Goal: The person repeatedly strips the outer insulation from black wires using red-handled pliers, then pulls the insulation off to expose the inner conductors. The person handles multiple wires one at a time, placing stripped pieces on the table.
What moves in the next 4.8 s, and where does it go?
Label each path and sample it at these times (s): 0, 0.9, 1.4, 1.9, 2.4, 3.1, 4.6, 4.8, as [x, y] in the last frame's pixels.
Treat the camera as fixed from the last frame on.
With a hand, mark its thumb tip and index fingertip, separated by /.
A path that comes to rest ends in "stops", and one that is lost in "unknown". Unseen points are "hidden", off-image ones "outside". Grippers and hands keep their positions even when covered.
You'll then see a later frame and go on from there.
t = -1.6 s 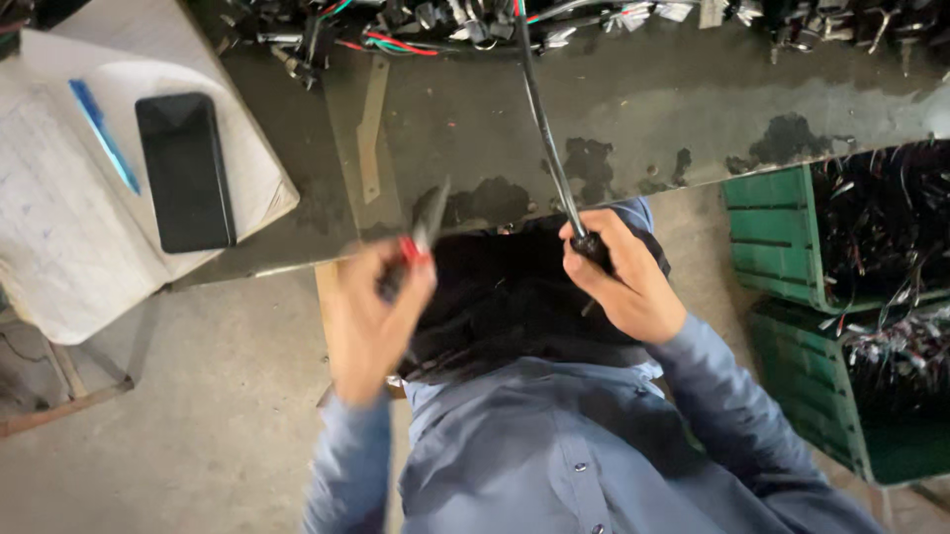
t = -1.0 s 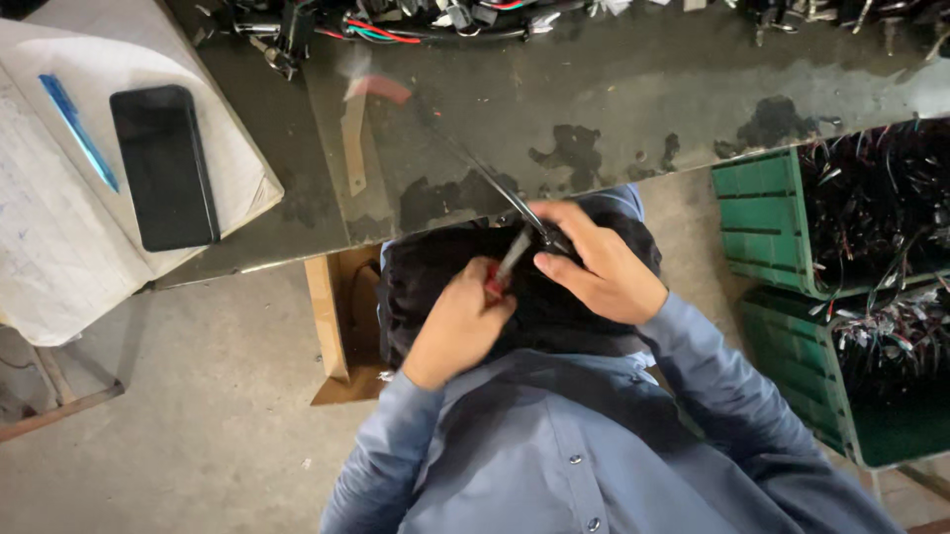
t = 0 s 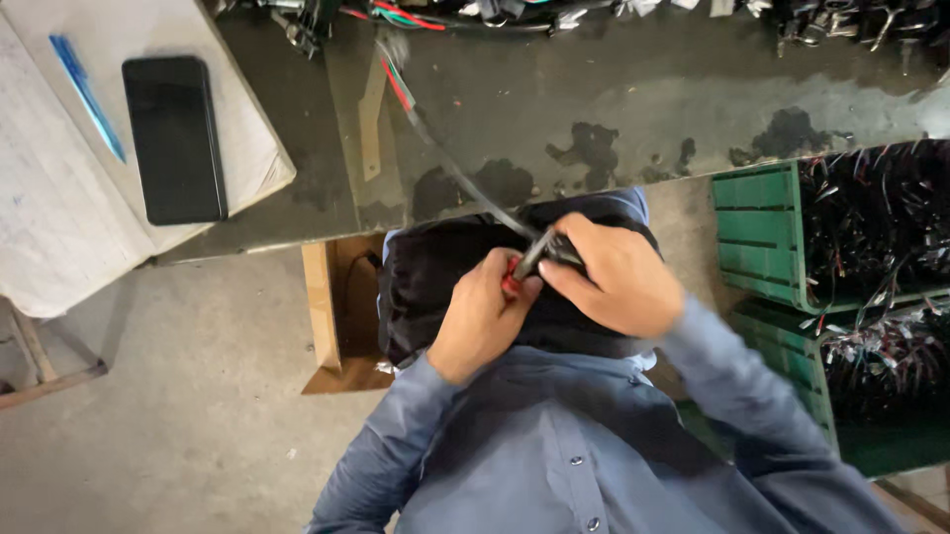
red-handled pliers: [518, 273] [513, 278] [523, 286] [510, 257] [459, 92] stops
black wire harness: [463, 179] [458, 187] [442, 270] [453, 51] hidden hidden hidden hidden
black wire harness: hidden hidden hidden hidden outside [603, 237] [455, 222] [420, 203]
left hand: [539, 277]/[521, 263] [528, 282]/[510, 266] [544, 271]/[531, 254] [521, 261]/[499, 241] outside [539, 278]/[547, 268] [518, 262]/[504, 232] [514, 263]/[500, 237]
right hand: [545, 266]/[552, 240] [533, 271]/[547, 251] [563, 337]/[556, 305] [660, 197]/[678, 167] [578, 192]/[596, 136] [575, 236]/[564, 239] [521, 284]/[528, 248] [520, 291]/[527, 249]

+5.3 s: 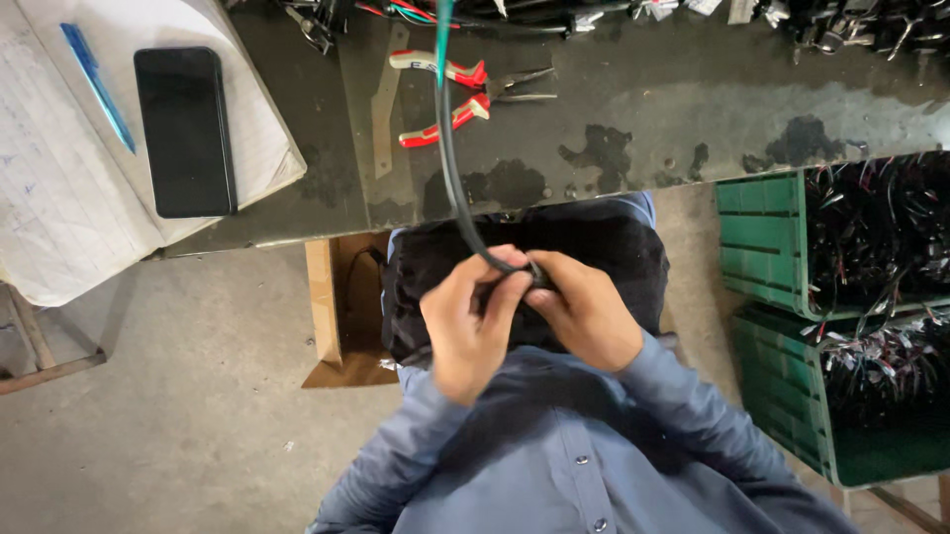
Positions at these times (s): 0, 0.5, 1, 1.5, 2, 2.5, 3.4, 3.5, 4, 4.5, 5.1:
red-handled pliers: [473, 92] [473, 92] [473, 92] [522, 295] [516, 273] [513, 267] [529, 279] [528, 269] [499, 214] [505, 89] [505, 89]
black wire harness: [453, 181] [442, 222] [514, 192] [525, 161] [451, 206] [479, 157] [458, 255] [447, 250] hidden hidden hidden
black wire harness: hidden hidden hidden hidden hidden hidden hidden hidden hidden outside [541, 157]
left hand: [525, 275]/[509, 245] [535, 283]/[543, 258] [528, 233]/[497, 159] [528, 310]/[519, 284] [530, 297]/[521, 265] [515, 281]/[503, 263] [540, 276]/[533, 246] [536, 266]/[530, 236] [512, 224]/[493, 205] outside [519, 159]/[552, 151]
right hand: [529, 287]/[528, 257] [538, 285]/[549, 263] [578, 278]/[563, 269] [575, 272]/[566, 238] [545, 281]/[541, 212] [552, 254]/[549, 223] [564, 319]/[561, 291] [572, 311]/[571, 282] [808, 153]/[826, 134] [511, 301]/[511, 288] [536, 307]/[511, 289]

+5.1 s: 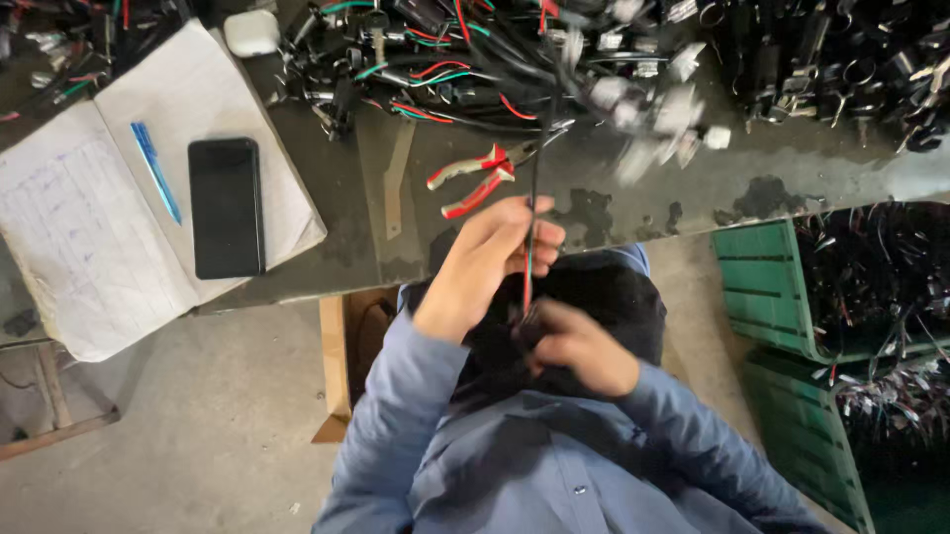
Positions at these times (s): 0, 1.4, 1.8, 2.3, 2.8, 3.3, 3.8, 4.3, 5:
red-handled pliers: [497, 166] [497, 166] [497, 166] [497, 166] [497, 166] [497, 166] [497, 166] [504, 290] [517, 309]
black wire harness: [531, 215] [537, 261] [430, 265] [436, 233] [424, 234] [443, 289] [471, 300] [559, 206] [488, 215]
left hand: [511, 217]/[540, 210] [522, 298]/[530, 309] [437, 281]/[469, 288] [505, 306]/[488, 278] [510, 317]/[493, 283] [535, 319]/[541, 295] [551, 339]/[553, 326] [516, 313]/[510, 298] [514, 315]/[500, 304]
right hand: [533, 351]/[510, 335] [585, 253]/[558, 251] [513, 329]/[509, 310] [513, 322]/[514, 283] [512, 336]/[513, 294] [528, 327]/[532, 301] [557, 339]/[543, 339] [581, 293]/[582, 267] [547, 297]/[541, 268]

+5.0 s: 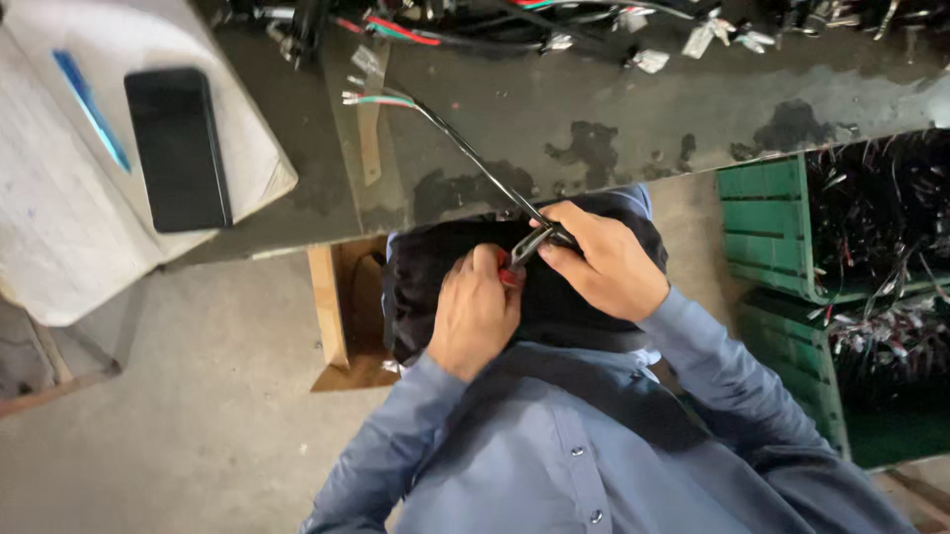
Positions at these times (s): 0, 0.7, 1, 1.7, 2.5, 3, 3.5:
red-handled pliers: [514, 266] [510, 264] [512, 269] [526, 277] [472, 119] [467, 92] [467, 92]
black wire harness: [478, 162] [486, 149] [487, 160] [466, 205] hidden hidden hidden
black wire harness: hidden hidden hidden hidden hidden [500, 99] [580, 228]
left hand: [510, 271]/[495, 261] [518, 284]/[503, 261] [524, 280]/[507, 264] [540, 277]/[535, 239] [478, 121]/[461, 49] [496, 195]/[499, 201] [531, 272]/[532, 274]
right hand: [546, 252]/[539, 220] [549, 251]/[542, 218] [546, 253]/[540, 217] [563, 300]/[564, 272] [695, 165]/[723, 146] [608, 209]/[586, 174] [628, 187]/[600, 205]

